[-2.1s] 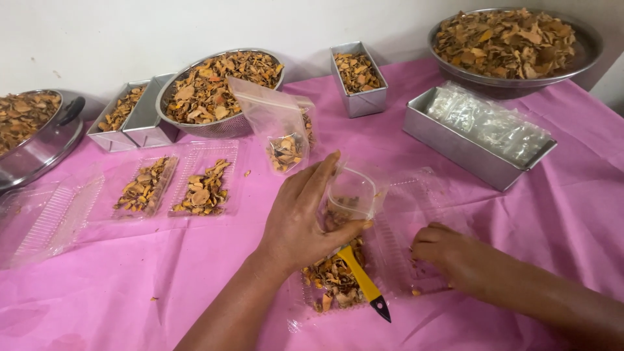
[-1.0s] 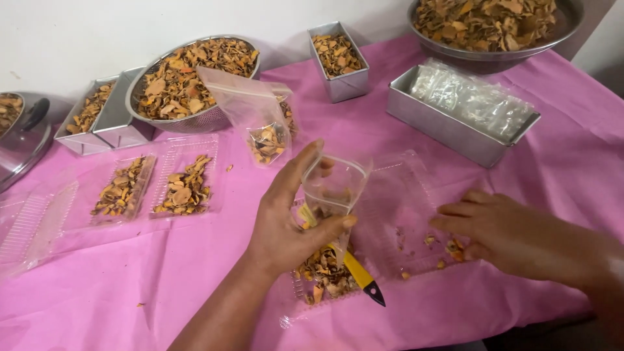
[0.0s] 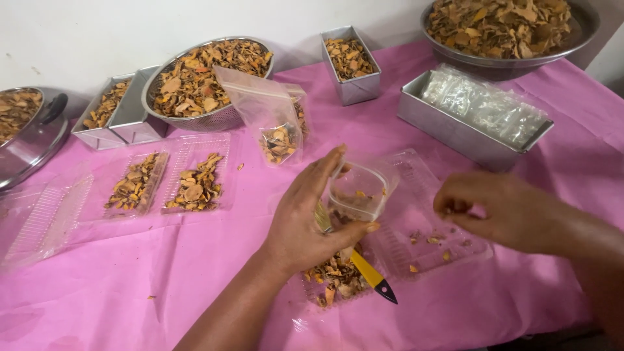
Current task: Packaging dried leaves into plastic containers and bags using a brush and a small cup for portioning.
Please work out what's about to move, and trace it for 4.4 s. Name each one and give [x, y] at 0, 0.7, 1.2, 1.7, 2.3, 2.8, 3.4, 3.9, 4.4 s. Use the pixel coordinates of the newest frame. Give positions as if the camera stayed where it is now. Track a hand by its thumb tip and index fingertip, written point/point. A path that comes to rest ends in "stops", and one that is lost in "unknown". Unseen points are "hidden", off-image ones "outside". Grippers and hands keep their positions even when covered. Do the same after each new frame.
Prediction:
clear zip bag with dried leaves: [357, 199] [332, 188] [334, 187] [335, 188] [339, 187] [340, 191] [345, 190] [352, 195] [343, 189]
left hand: [374, 231]/[338, 148] [349, 208]/[314, 133] [350, 207]/[316, 137] [351, 208]/[317, 137] [356, 210]/[320, 137] [356, 218]/[319, 141] [362, 219]/[326, 141] [367, 222]/[336, 145] [360, 215]/[322, 138]
right hand: [448, 221]/[444, 222] [422, 225]/[405, 204] [399, 238]/[377, 211] [415, 274]/[421, 259] [476, 267]/[468, 273] [450, 249]/[412, 240] [438, 248]/[440, 251] [390, 176]/[382, 168] [436, 235]/[424, 230]

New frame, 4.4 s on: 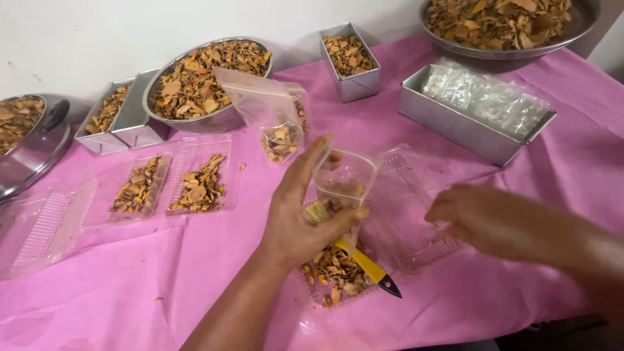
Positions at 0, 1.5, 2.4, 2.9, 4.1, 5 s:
clear zip bag with dried leaves: [344, 187] [358, 177] [386, 163] [371, 147] [372, 173] [364, 157]
left hand: [363, 213]/[322, 136] [382, 183]/[337, 119] [356, 142]/[360, 129] [346, 141]/[347, 136] [361, 148]/[359, 146] [333, 138]/[336, 135]
right hand: [441, 231]/[428, 225] [385, 121]/[376, 115] [409, 135]/[414, 147] [385, 124]/[373, 100] [379, 146]/[379, 145] [388, 125]/[388, 126]

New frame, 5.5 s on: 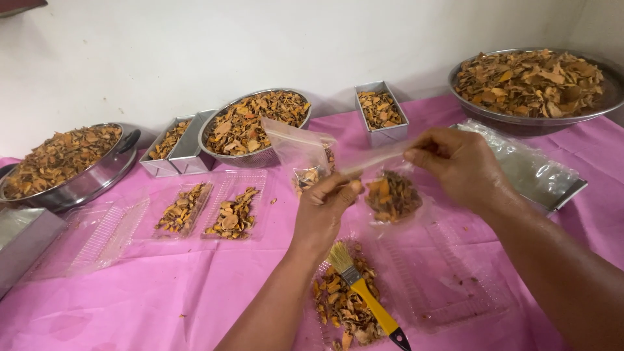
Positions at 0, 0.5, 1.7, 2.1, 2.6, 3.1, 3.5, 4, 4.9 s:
clear zip bag with dried leaves: [389, 189] [379, 178] [381, 151] [361, 153] [347, 164] [359, 159] [350, 178] [323, 185] [328, 176]
left hand: [358, 185]/[359, 172] [350, 183]/[348, 172] [381, 206]/[376, 182] [375, 209]/[349, 160] [358, 213]/[363, 173] [386, 214]/[409, 213] [400, 233]/[368, 187] [377, 195]/[354, 181] [361, 213]/[367, 195]
right hand: [411, 159]/[413, 154] [404, 168]/[396, 140] [408, 165]/[433, 113] [362, 216]/[368, 146] [376, 194]/[369, 175] [381, 198]/[381, 171] [386, 180]/[381, 163] [378, 177]/[374, 180] [380, 185]/[379, 190]

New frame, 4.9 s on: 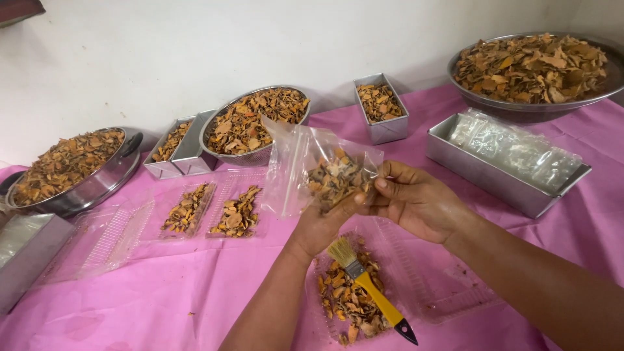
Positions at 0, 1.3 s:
clear zip bag with dried leaves: [326, 173] [355, 156]
left hand: [358, 210]/[364, 190] [307, 267]/[313, 233]
right hand: [377, 181]/[376, 186] [386, 156]/[390, 144]

